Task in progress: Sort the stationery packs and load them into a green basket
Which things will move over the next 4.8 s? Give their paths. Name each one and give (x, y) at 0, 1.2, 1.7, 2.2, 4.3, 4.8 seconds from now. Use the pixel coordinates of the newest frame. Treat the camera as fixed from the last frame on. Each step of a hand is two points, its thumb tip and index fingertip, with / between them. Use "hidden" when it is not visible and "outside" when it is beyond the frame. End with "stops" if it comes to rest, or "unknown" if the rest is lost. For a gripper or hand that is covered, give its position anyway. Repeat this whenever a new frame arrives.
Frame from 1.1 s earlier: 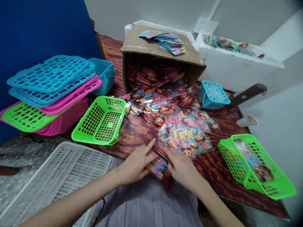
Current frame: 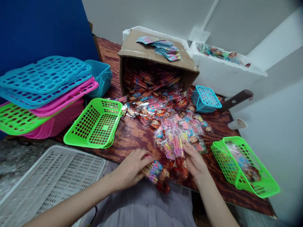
bunch of pink stationery packs: (177, 154) (180, 160) (180, 161) (180, 160) (171, 146) (171, 147)
right hand: (181, 146)/(179, 140) (176, 153)/(177, 150) (176, 153)/(177, 151) (178, 152)/(176, 148) (170, 132)/(171, 132) unknown

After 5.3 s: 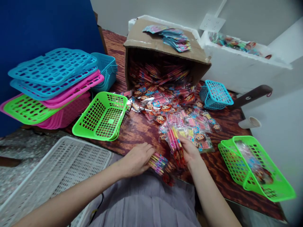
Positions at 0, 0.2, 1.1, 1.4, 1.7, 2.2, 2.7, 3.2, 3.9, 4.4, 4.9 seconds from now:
bunch of pink stationery packs: (176, 145) (177, 142) (174, 153) hidden hidden hidden hidden hidden hidden hidden hidden
bunch of yellow and pink stationery packs: hidden hidden (189, 135) (188, 136) (190, 138) (175, 151) (170, 149) (170, 148) (169, 149) (191, 147) (192, 146)
left hand: (150, 162)/(155, 155) (149, 163)/(155, 156) (152, 157)/(166, 147) (152, 162)/(163, 152) (148, 163)/(160, 152) stops
right hand: (174, 137)/(175, 133) (178, 129)/(179, 133) (174, 144)/(171, 144) (180, 138)/(186, 136) (193, 136)/(199, 138) (175, 154)/(176, 148) (174, 153)/(176, 133) (177, 154)/(171, 144) (177, 156)/(173, 147) (194, 154)/(188, 150) (195, 154)/(184, 150)

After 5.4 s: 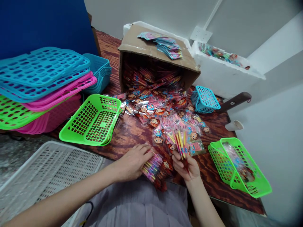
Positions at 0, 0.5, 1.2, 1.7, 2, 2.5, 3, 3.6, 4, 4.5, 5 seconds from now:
thick stack of cartoon stationery packs: (155, 168) (154, 168) (155, 170) (157, 169) (155, 168) (155, 168) (156, 169) (157, 169) (157, 168) (158, 158) (214, 151)
bunch of yellow and pink stationery packs: (181, 146) (178, 146) (159, 154) hidden hidden hidden hidden hidden hidden hidden hidden
stationery pack with coral erasers: (196, 145) (196, 145) (196, 145) (197, 137) (198, 132) hidden hidden hidden hidden hidden hidden
stationery pack with pink erasers: hidden hidden hidden hidden hidden (183, 133) (184, 135) (161, 153) hidden hidden hidden
left hand: (141, 167)/(154, 155) (141, 168)/(155, 155) (142, 163)/(158, 153) (146, 165)/(157, 155) (145, 167)/(158, 153) (144, 167)/(158, 153) (145, 167)/(158, 154) (142, 160)/(166, 149) (144, 162)/(161, 152) (149, 162)/(158, 147) (227, 168)/(214, 156)
right hand: (185, 154)/(176, 150) (183, 154)/(174, 149) (164, 158)/(158, 151) (184, 131)/(182, 126) (193, 128)/(193, 130) (182, 135)/(183, 137) (180, 135)/(183, 126) (158, 154)/(151, 147) (214, 161)/(209, 154) (224, 175)/(220, 172) (241, 181)/(228, 166)

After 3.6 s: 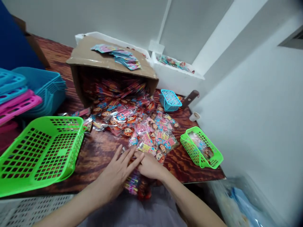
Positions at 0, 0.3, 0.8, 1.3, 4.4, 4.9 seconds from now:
thick stack of cartoon stationery packs: (136, 181) (138, 179) (137, 169) (178, 145) (193, 146) (197, 153)
green plastic basket with handles: (201, 148) (201, 148) (201, 148) (201, 148) (197, 154) (196, 155)
left hand: (120, 178)/(142, 156) (122, 179)/(139, 161) (127, 176)/(135, 157) (188, 156)/(180, 149) unknown
right hand: (136, 165)/(127, 160) (182, 153)/(178, 148) (193, 161)/(191, 159) (201, 162)/(193, 153) (196, 155)/(194, 142) (204, 153)/(199, 145)

